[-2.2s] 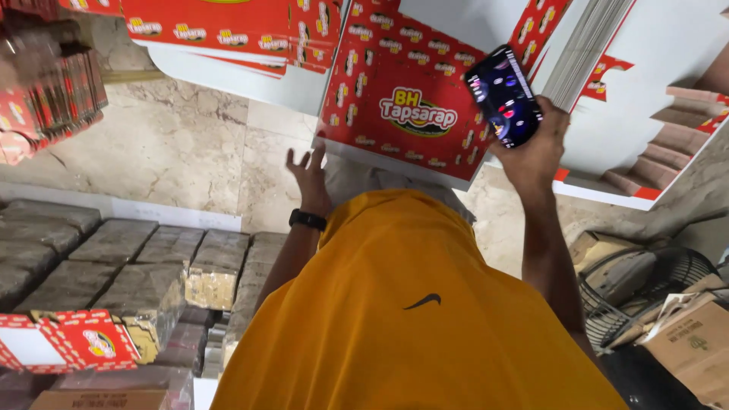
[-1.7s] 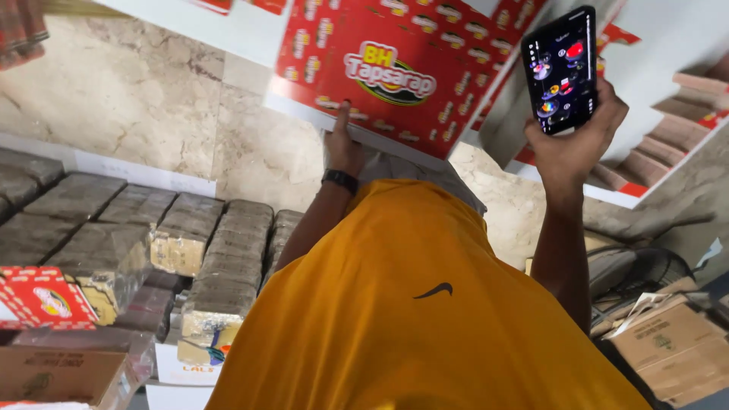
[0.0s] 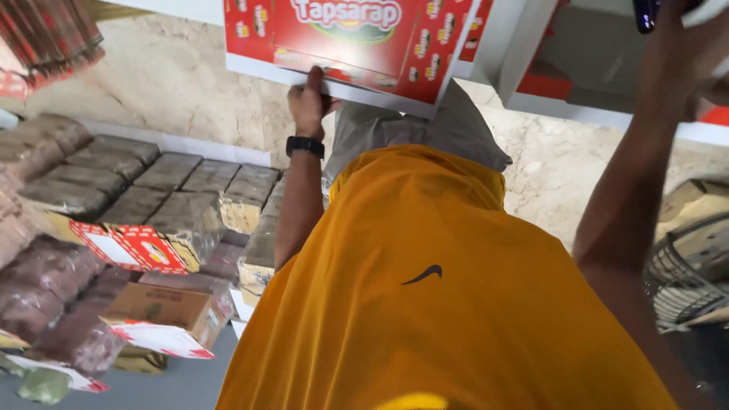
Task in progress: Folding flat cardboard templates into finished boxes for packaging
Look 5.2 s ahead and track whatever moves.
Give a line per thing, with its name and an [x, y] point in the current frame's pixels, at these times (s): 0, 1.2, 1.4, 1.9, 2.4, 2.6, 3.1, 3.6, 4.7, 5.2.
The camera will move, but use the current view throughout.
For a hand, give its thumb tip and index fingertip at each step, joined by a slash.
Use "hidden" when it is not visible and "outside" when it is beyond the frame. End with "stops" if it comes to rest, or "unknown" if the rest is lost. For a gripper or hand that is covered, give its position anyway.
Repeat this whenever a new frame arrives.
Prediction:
red printed die-cut cardboard sheets: [347, 17] outside outside outside outside outside outside outside outside outside
left hand: [316, 66]/[323, 85] [376, 82]/[415, 21] [365, 71]/[412, 21] [375, 78]/[420, 20] [377, 85]/[421, 14] [378, 91]/[419, 13] [376, 58]/outside [413, 41]/outside [429, 33]/outside [439, 29]/outside

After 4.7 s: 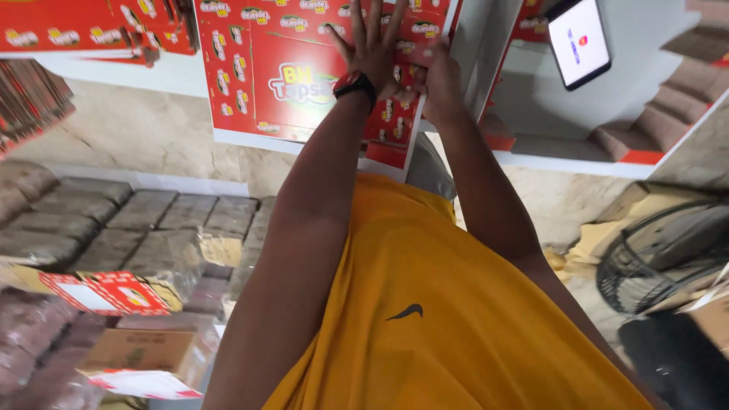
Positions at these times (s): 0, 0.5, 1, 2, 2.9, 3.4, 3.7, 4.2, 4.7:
red printed die-cut cardboard sheets: [325, 40] [325, 38] [317, 44] [309, 26] [316, 20] [317, 28] [317, 34] [317, 27] [323, 22]
left hand: [405, 99]/[398, 4] [414, 97]/outside [417, 98]/[399, 7] unknown
right hand: [438, 37]/[417, 57] [436, 49]/[439, 57] [416, 54]/[418, 54] outside [435, 1]/[448, 0] [418, 13]/[441, 11] [415, 12]/[439, 9] [426, 20]/[424, 34] [436, 18]/outside

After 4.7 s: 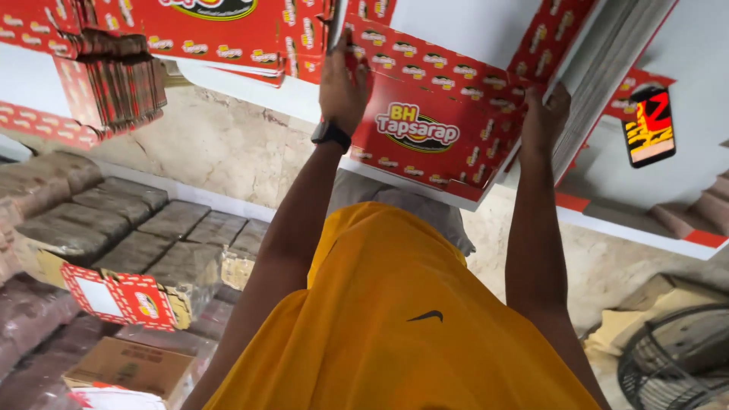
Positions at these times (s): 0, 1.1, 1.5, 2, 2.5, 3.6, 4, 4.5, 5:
red printed die-cut cardboard sheets: [435, 77] [448, 85] [450, 83] [444, 87] [446, 95] stops
left hand: [357, 63]/[346, 32] [379, 52]/[360, 48] [384, 58]/[371, 63] [378, 34]/[368, 36] [365, 26]/[356, 33] [387, 46]/[370, 60] [353, 81]/[347, 66] [357, 88]/[347, 71] [364, 92]/[357, 71]
right hand: [533, 90]/[551, 77] [398, 18]/[399, 50] [375, 19]/[391, 43] [394, 36]/[395, 70] [376, 52]/[387, 81] [384, 52]/[383, 79] [359, 97]/[374, 124] [358, 89]/[379, 114] [368, 110]/[379, 122]

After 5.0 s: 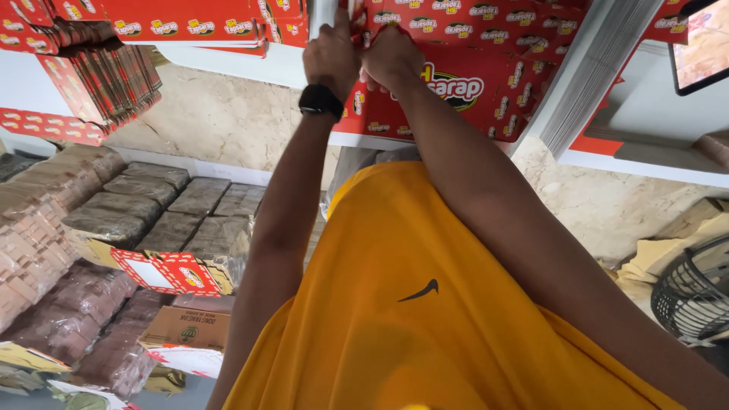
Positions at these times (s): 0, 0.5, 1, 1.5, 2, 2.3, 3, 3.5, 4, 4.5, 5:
red printed die-cut cardboard sheets: [453, 36] [452, 39] [455, 40] [457, 50] [467, 65] [467, 64] [457, 33] [451, 28] [450, 32] [458, 39] [452, 42]
left hand: [354, 42]/[343, 17] [346, 80]/[327, 91] [353, 92]/[342, 102] [345, 116]/[337, 123] [389, 119]/[393, 137] [411, 137]/[400, 150] [360, 15]/[353, 28] [372, 3]/[365, 9] [362, 9]/[355, 19] outside/[353, 26] [364, 96]/[337, 37]
right hand: [361, 64]/[374, 78] [351, 50]/[372, 79] [359, 104]/[382, 112] [384, 107]/[407, 120] [388, 117]/[413, 126] [411, 109]/[417, 105] [391, 26]/[403, 44] [380, 41]/[390, 49] [364, 38]/[382, 52] [437, 73]/[435, 70] [513, 138]/[547, 121]

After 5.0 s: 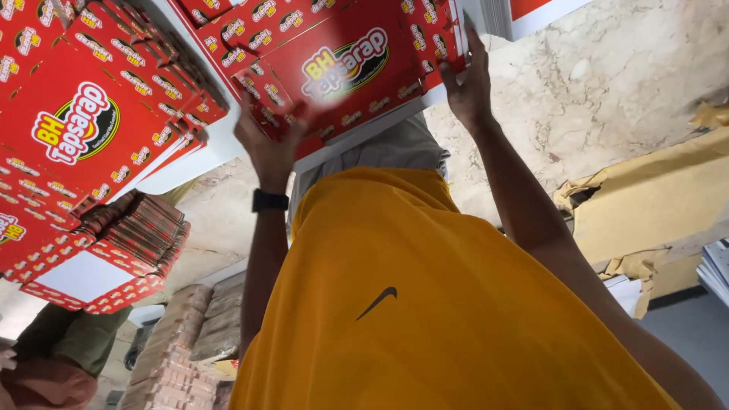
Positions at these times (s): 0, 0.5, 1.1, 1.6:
red printed die-cut cardboard sheets: [327, 30] [335, 50] [333, 49] [323, 44]
left hand: [298, 124]/[243, 97] [318, 167]/[289, 136] [306, 188]/[292, 156] [301, 193]/[280, 149]
right hand: [443, 63]/[466, 24] [433, 117]/[449, 59] [464, 98]/[460, 60] [464, 116]/[454, 69]

